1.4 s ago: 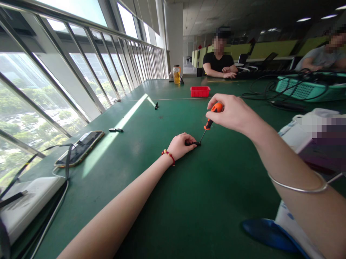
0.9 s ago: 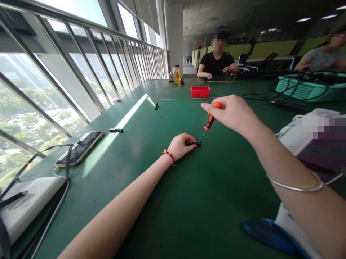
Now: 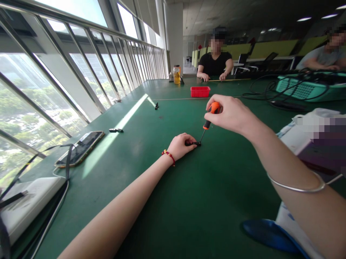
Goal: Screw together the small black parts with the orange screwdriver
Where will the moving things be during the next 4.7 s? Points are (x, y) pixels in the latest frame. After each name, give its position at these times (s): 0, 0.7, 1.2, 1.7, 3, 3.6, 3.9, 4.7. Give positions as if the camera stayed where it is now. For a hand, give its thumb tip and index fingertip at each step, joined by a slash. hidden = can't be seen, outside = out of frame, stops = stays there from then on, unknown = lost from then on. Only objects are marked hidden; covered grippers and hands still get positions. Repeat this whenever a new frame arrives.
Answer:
orange and black screwdriver: (209, 121) (211, 118) (207, 137) stops
right hand: (206, 116)/(209, 114) (204, 115)/(207, 122) (200, 147)/(202, 141) (203, 143)/(201, 141) (203, 145)/(201, 142) stops

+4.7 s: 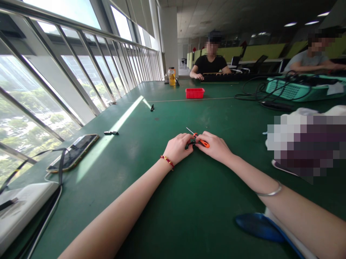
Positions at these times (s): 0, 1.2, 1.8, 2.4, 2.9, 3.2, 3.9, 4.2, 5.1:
small black plastic part: (190, 143) (189, 143) (191, 144) (191, 143) (190, 147) (153, 140) (116, 151) stops
left hand: (189, 146)/(193, 141) (191, 142)/(194, 139) (192, 142)/(194, 140) (192, 143)/(192, 143) (192, 149)/(193, 150) (153, 145)/(153, 145) (114, 152)/(110, 153) (117, 152)/(113, 154) (119, 151)/(116, 152)
right hand: (197, 145)/(197, 144) (198, 141)/(197, 143) (198, 140)/(198, 145) (198, 141)/(199, 146) (202, 136)/(201, 141) (202, 137)/(200, 142) (201, 137)/(199, 143) (201, 138)/(199, 143) (200, 140)/(198, 142)

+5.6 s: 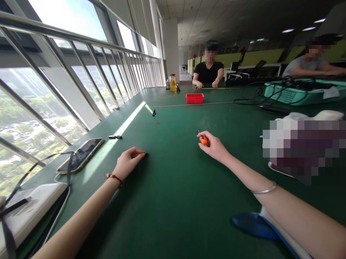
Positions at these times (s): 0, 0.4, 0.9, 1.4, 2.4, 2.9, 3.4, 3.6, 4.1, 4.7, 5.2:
orange and black screwdriver: (202, 138) (210, 132) (217, 133) (215, 134) (215, 135) (214, 135) (214, 138) (213, 136) (215, 137) (214, 134) (215, 139)
small black plastic part: (145, 154) (192, 147) (192, 147) (189, 148) stops
left hand: (146, 153)/(144, 156) (190, 147)/(192, 148) (191, 146)/(193, 148) (192, 149)/(192, 148) (192, 149)/(192, 149) (190, 149)/(190, 149) stops
right hand: (200, 145)/(199, 139) (205, 135)/(207, 133) (214, 130)/(216, 132) (213, 132)/(215, 134) (212, 133)/(214, 133) (212, 133)/(214, 134) (206, 135)/(214, 137) (205, 137)/(214, 129) (208, 134)/(214, 130) (206, 136)/(215, 127) (212, 131)/(214, 139)

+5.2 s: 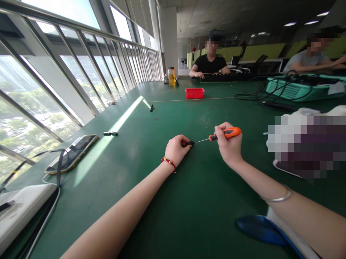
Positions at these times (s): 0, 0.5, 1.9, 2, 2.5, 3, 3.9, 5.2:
right hand: (215, 128)/(217, 137) (214, 128)/(217, 136) (209, 132)/(213, 129) (207, 134)/(214, 125) (208, 134)/(215, 124) (207, 135)/(214, 124) (207, 134)/(212, 126) (208, 132)/(215, 125)

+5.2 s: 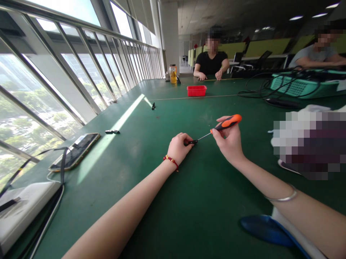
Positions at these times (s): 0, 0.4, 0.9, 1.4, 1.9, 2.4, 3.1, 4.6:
orange and black screwdriver: (219, 128) (219, 131) (219, 129) (219, 129) (219, 135) (219, 139) (218, 137) (218, 131)

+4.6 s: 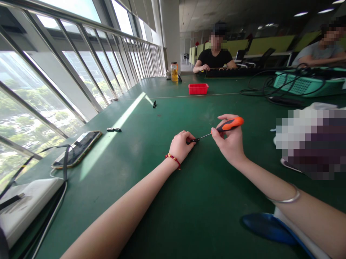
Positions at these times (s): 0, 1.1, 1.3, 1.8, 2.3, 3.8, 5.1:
orange and black screwdriver: (221, 129) (222, 138) (221, 138) (219, 129) (218, 132) (214, 134) (218, 143)
right hand: (211, 131)/(218, 121) (212, 131)/(216, 139) (212, 132)/(216, 139) (207, 134)/(218, 124) (208, 134)/(218, 125) (206, 138)/(214, 124) (205, 136)/(211, 142)

